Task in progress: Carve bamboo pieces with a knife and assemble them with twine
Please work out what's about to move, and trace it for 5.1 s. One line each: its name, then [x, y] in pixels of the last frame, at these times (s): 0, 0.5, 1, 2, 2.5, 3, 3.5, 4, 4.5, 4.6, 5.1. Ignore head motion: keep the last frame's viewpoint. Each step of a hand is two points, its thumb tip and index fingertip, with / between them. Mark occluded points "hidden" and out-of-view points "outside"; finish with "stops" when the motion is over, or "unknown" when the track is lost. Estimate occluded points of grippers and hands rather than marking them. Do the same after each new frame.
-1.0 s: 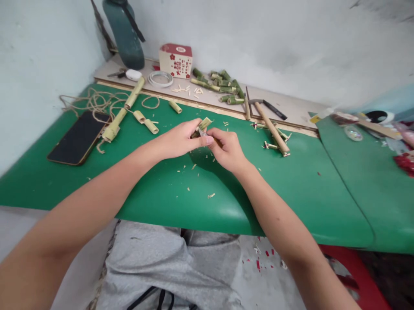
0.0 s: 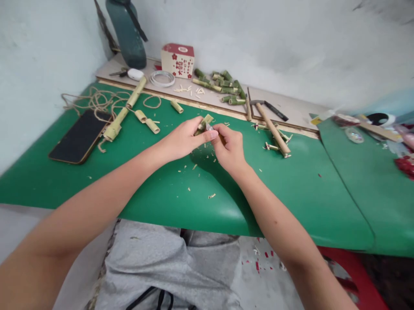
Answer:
left hand: [221, 134]/[203, 135] [220, 136]/[207, 135] [218, 135]/[201, 136] [215, 130]/[201, 134] [220, 137]/[202, 136] [219, 142]/[198, 140] [219, 134]/[202, 140] [220, 135]/[200, 138] [227, 143]/[205, 135] stops
right hand: [208, 132]/[208, 138] [206, 133]/[208, 142] [204, 132]/[208, 142] [211, 129]/[209, 134] [208, 133]/[207, 137] [207, 138]/[207, 144] [210, 133]/[209, 139] [216, 124]/[216, 131] [210, 127]/[210, 135] [208, 130]/[208, 138] [206, 137]/[208, 145]

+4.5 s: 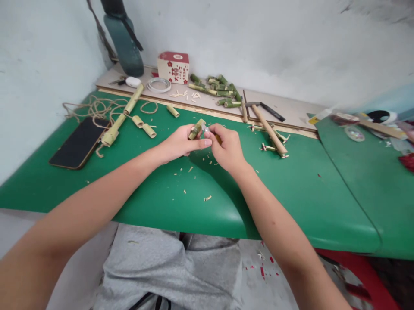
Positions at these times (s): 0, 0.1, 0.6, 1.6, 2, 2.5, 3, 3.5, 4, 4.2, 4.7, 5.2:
small yellow-handled knife: [210, 133] [209, 136] [206, 139] [206, 136] [207, 140] [209, 138] [223, 128] [216, 130] [208, 136] [208, 137] [207, 136] [213, 135]
left hand: [219, 145]/[199, 138] [220, 147]/[200, 138] [218, 147]/[198, 141] [213, 143]/[196, 137] [214, 146]/[196, 139] [209, 141]/[192, 139] [202, 131]/[198, 135] [206, 131]/[201, 129] [218, 141]/[208, 136] [217, 141]/[206, 138] [216, 139]/[201, 138] [215, 135]/[203, 137]
right hand: [202, 130]/[204, 138] [200, 133]/[202, 141] [200, 140]/[203, 147] [201, 133]/[206, 143] [199, 137]/[205, 146] [202, 133]/[204, 141] [216, 121]/[219, 133] [209, 126]/[213, 136] [202, 137]/[203, 144] [202, 137]/[205, 145] [202, 133]/[203, 141] [205, 132]/[206, 138]

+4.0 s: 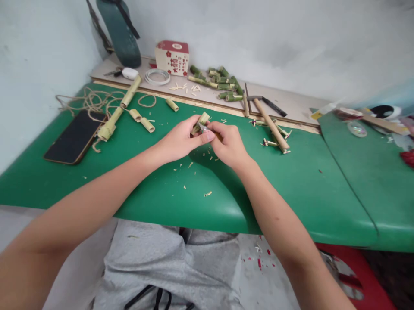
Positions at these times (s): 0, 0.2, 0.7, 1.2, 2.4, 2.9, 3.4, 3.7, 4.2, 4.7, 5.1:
left hand: [219, 135]/[209, 130] [218, 136]/[207, 132] [217, 133]/[202, 132] [216, 129]/[204, 132] [213, 139]/[195, 136] [218, 132]/[200, 132] [216, 139]/[200, 135] [217, 136]/[198, 136] [225, 135]/[202, 131] [218, 139]/[203, 135] [219, 138]/[197, 135]

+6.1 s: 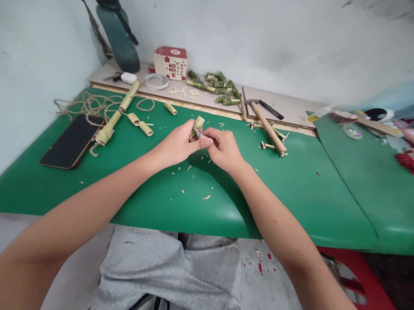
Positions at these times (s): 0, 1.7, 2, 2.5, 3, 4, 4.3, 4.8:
small yellow-handled knife: [204, 138] [219, 126] [221, 131] [219, 131] [219, 132] [227, 128] [226, 129] [214, 131]
left hand: [215, 142]/[199, 137] [199, 127]/[198, 137] [202, 130]/[197, 139] [203, 133]/[198, 139] [203, 132]/[197, 140] [204, 132]/[200, 129] [201, 125]/[195, 120] [196, 123]/[197, 117]
right hand: [200, 138]/[201, 144] [210, 124]/[213, 127] [204, 131]/[208, 125] [207, 131]/[207, 130] [207, 132]/[208, 133] [216, 125]/[216, 125] [215, 126]/[214, 125] [205, 129]/[204, 132]

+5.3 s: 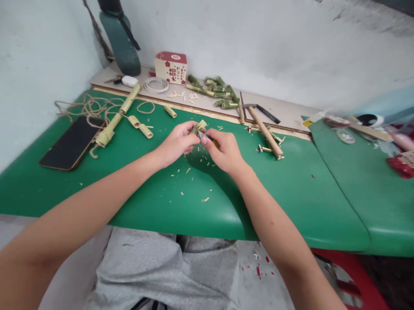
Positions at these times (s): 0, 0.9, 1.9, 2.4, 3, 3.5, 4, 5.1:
left hand: [202, 141]/[202, 132] [212, 142]/[195, 142] [218, 140]/[199, 140] [218, 144]/[197, 141] [216, 143]/[197, 141] [213, 138]/[194, 142] [213, 141]/[201, 137] [211, 143]/[200, 139]

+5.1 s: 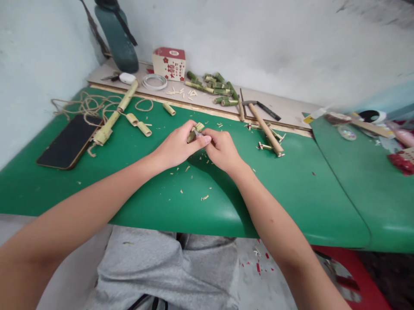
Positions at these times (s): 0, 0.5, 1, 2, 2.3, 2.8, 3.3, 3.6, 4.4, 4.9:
small yellow-handled knife: [204, 137] [205, 138] [204, 136] [215, 128] [206, 135] stops
left hand: [210, 140]/[199, 137] [213, 139]/[196, 138] [212, 134]/[193, 139] [199, 129]/[201, 132] [200, 133]/[200, 129] [205, 137]/[202, 137] [211, 132]/[190, 138] [210, 130]/[190, 139] [211, 129]/[192, 139] [214, 130]/[193, 138]
right hand: [199, 137]/[202, 146] [197, 135]/[206, 147] [198, 133]/[204, 145] [207, 123]/[211, 138] [198, 133]/[207, 145] [197, 133]/[206, 146] [196, 129]/[206, 146] [196, 127]/[203, 144] [199, 129]/[202, 140] [199, 130]/[200, 138]

